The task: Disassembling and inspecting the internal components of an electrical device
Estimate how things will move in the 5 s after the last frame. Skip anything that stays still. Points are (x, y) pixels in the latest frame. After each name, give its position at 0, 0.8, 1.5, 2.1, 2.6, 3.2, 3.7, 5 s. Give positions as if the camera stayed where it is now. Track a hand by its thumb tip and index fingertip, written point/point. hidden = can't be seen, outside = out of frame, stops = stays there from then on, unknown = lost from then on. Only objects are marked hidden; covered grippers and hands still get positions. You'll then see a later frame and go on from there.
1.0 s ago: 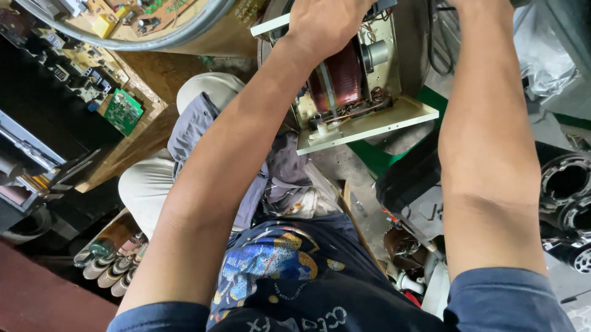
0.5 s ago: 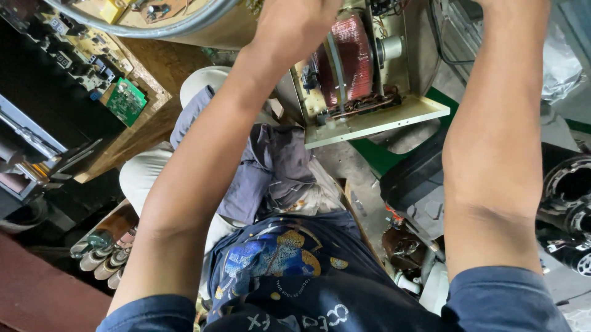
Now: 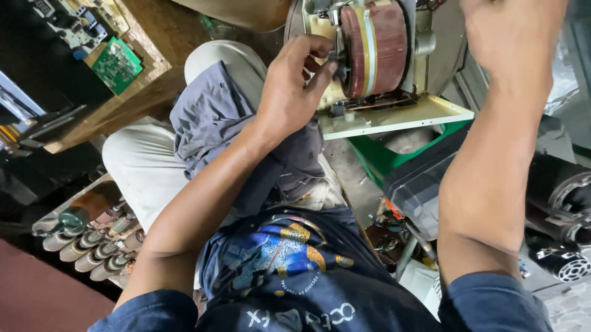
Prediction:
open cream-cased variable transformer with copper coil: (383, 55) (402, 45) (400, 44) (393, 46) (382, 53) (374, 32) stops
grey-purple cloth rag: (235, 138) (235, 138) (235, 138) (235, 138) (235, 138) (244, 130) (240, 109) (229, 121)
left hand: (331, 68)/(328, 49) (348, 84)/(341, 58) (353, 84)/(347, 56) (350, 84)/(344, 53) (352, 83)/(349, 50) (255, 160)/(250, 135) (244, 140)/(212, 112) (224, 133)/(215, 126)

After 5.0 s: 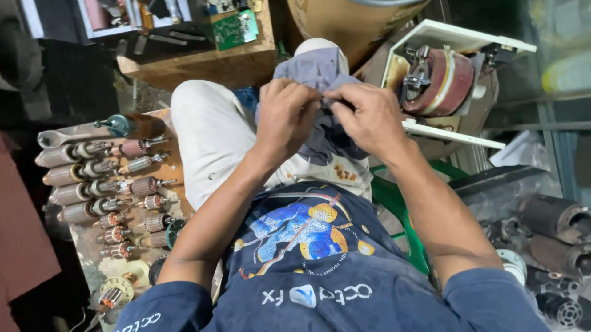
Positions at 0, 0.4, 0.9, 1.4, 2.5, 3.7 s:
grey-purple cloth rag: (319, 101) (326, 94) (333, 92) (333, 93) (321, 85) (292, 109)
left hand: (318, 105)/(322, 94) (319, 104)/(327, 95) (323, 96)/(325, 95) (330, 110)/(326, 104) (319, 118)/(321, 90) (240, 96)/(274, 92)
right hand: (337, 104)/(331, 97) (332, 102)/(331, 100) (336, 96)/(339, 101) (338, 100)/(340, 103) (354, 111)/(345, 89) (278, 131)/(257, 101)

